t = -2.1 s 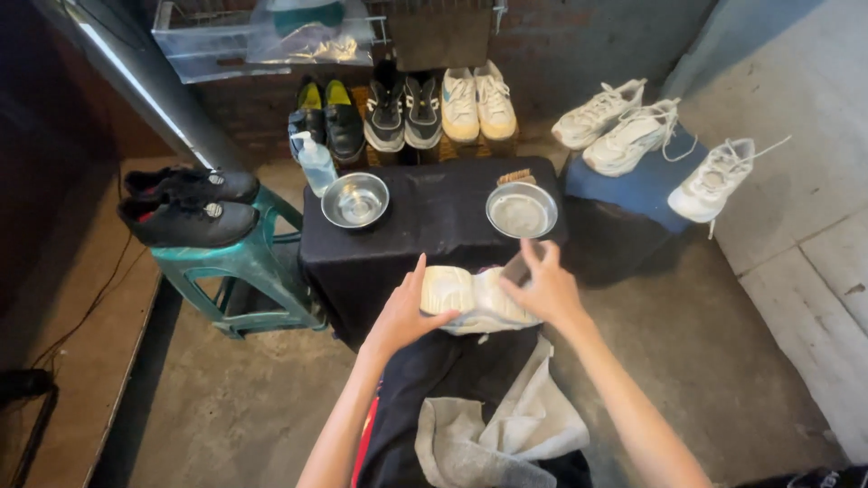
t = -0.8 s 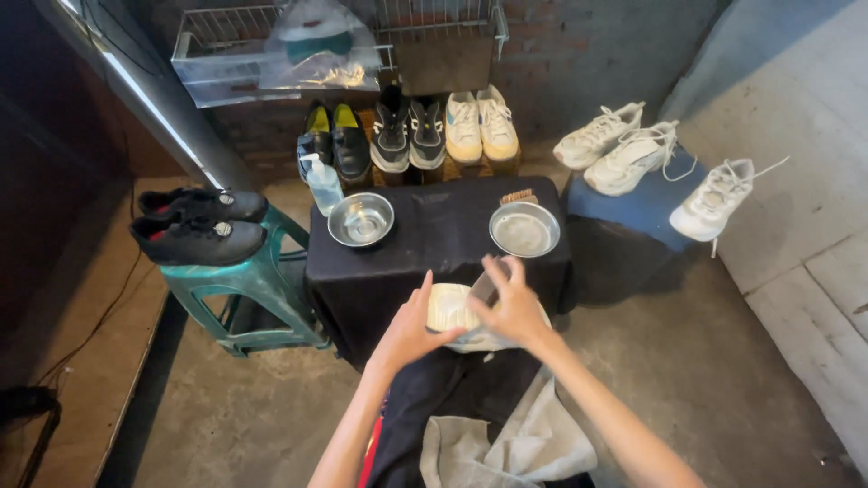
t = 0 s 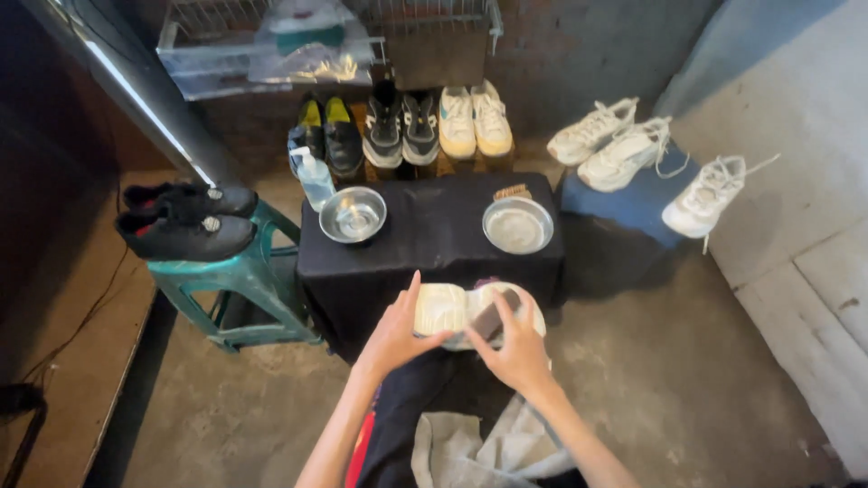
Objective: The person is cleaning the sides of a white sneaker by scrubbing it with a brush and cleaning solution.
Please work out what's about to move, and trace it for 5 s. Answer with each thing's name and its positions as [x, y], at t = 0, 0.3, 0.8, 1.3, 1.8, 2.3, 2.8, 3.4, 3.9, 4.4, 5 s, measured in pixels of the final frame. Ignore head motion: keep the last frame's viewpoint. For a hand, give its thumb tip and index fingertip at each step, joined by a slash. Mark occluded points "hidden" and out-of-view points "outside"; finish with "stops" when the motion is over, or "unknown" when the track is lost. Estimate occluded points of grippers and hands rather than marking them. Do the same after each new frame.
dark-backed scrubbing brush: [494, 316] [510, 306] [497, 294] [484, 295] [489, 270] [493, 312] [524, 287] [481, 303] [491, 310] stops
right hand: [466, 330]/[491, 292] [488, 313]/[516, 284] [478, 306]/[499, 269] [461, 313]/[479, 269] [472, 294]/[485, 249] [470, 337]/[485, 290] [502, 295]/[525, 261] [455, 327]/[473, 275] [472, 334]/[489, 278] [467, 333]/[484, 293] [465, 323]/[484, 283]

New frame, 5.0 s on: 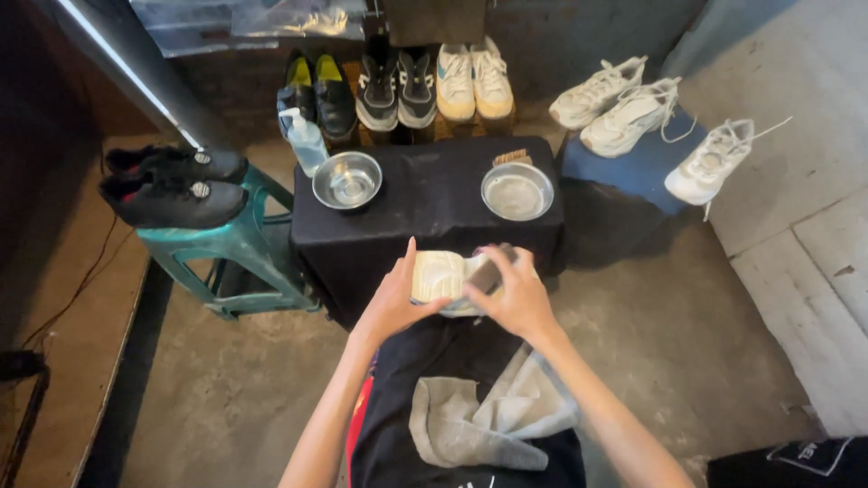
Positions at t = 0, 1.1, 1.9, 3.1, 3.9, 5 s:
dark-backed scrubbing brush: [490, 271] [475, 269] [492, 254] [491, 279] [503, 274] [508, 252]
left hand: [450, 305]/[411, 241] [442, 299]/[406, 244] [444, 297]/[408, 243] [459, 295]/[435, 236] [456, 298]/[445, 255] [455, 301]/[446, 254]
right hand: [463, 290]/[482, 251] [456, 293]/[468, 254] [473, 269]/[485, 235] [467, 303]/[484, 263] [479, 286]/[499, 258] [482, 267]/[500, 236]

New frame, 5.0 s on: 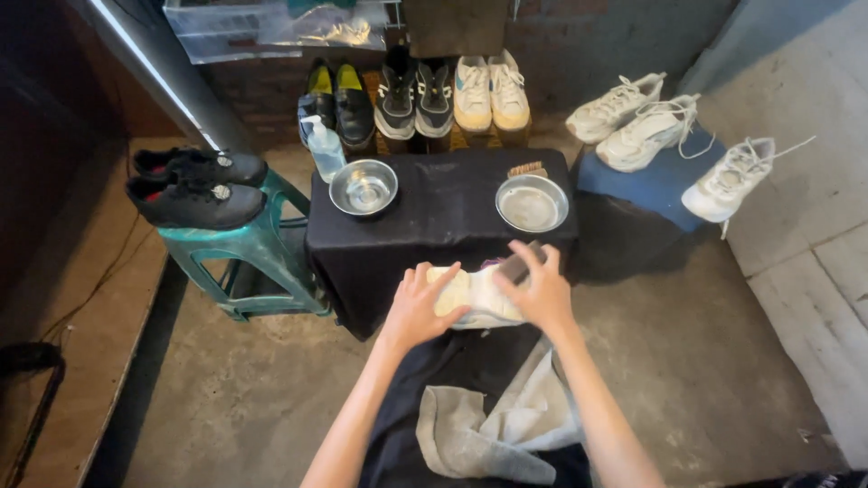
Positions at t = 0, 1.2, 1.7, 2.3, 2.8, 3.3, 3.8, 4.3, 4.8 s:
dark-backed scrubbing brush: [519, 266] [494, 264] [489, 277] [479, 281] [482, 270] [481, 288] [482, 264] [492, 295] [505, 270]
left hand: [466, 313]/[458, 267] [467, 316]/[449, 261] [469, 313]/[444, 256] stops
right hand: [494, 280]/[512, 250] [475, 280]/[492, 240] [474, 310]/[477, 253] [474, 319]/[461, 252] [495, 307]/[473, 241] [487, 328]/[471, 257] [477, 305]/[482, 235] [496, 338]/[486, 264] [491, 299]/[509, 240]

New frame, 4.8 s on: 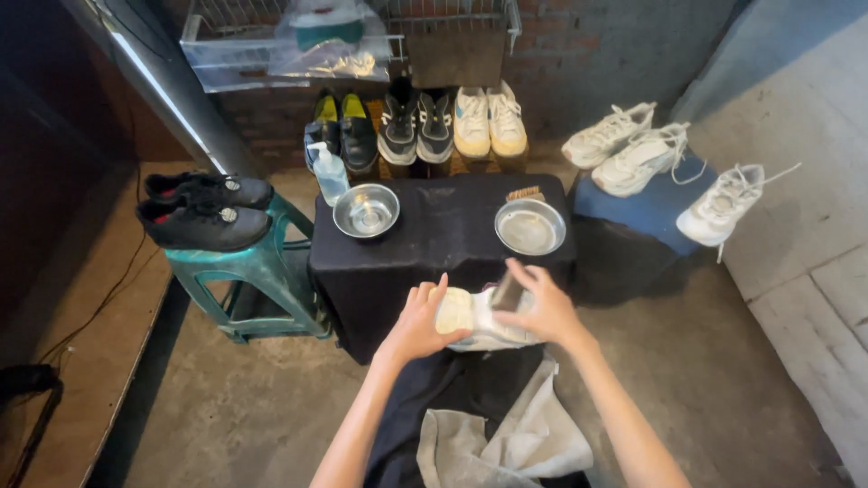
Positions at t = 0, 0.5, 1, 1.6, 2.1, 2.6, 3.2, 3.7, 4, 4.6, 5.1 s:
dark-backed scrubbing brush: [507, 291] [481, 288] [473, 298] [468, 308] [472, 319] [469, 302] [460, 332] [457, 305] [453, 301] [459, 273] [434, 287]
left hand: [467, 337]/[444, 277] [466, 343]/[436, 274] [465, 342]/[443, 279] [455, 346]/[443, 282] [455, 322]/[438, 277] [449, 316]/[439, 278] [445, 318]/[439, 278] [440, 317]/[437, 277] [446, 331]/[429, 274] [450, 330]/[423, 277] [453, 331]/[419, 271]
right hand: [494, 320]/[510, 262] [463, 308]/[487, 258] [458, 320]/[475, 267] [459, 346]/[458, 278] [464, 360]/[461, 291] [461, 338]/[459, 274] [454, 377]/[444, 310] [448, 349]/[444, 280] [441, 330]/[449, 266] [441, 304]/[455, 248] [420, 324]/[419, 263]

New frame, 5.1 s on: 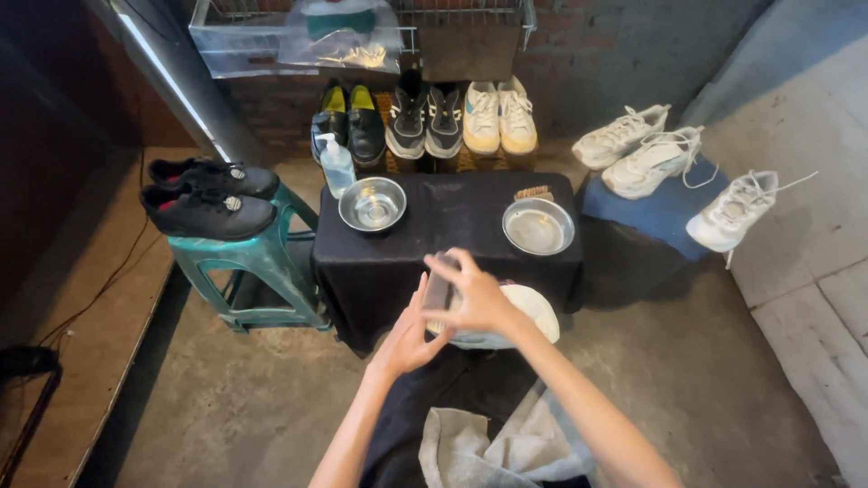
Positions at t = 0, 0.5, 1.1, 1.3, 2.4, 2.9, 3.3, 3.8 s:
dark-backed scrubbing brush: [439, 285] [453, 260] [443, 278] [443, 266] [454, 311] [478, 279] [482, 269] [462, 280]
left hand: [457, 329]/[425, 268] [456, 326]/[425, 270] [455, 323]/[430, 266] [456, 327]/[435, 279] [458, 346]/[433, 270] [464, 337]/[433, 273] [465, 338]/[438, 273] [465, 338]/[442, 277]
right hand: [424, 321]/[426, 259] [436, 292]/[448, 237] [444, 315]/[427, 256] [435, 308]/[426, 247] [443, 356]/[442, 289] [462, 313]/[476, 254] [463, 301]/[477, 246] [438, 301]/[462, 254]

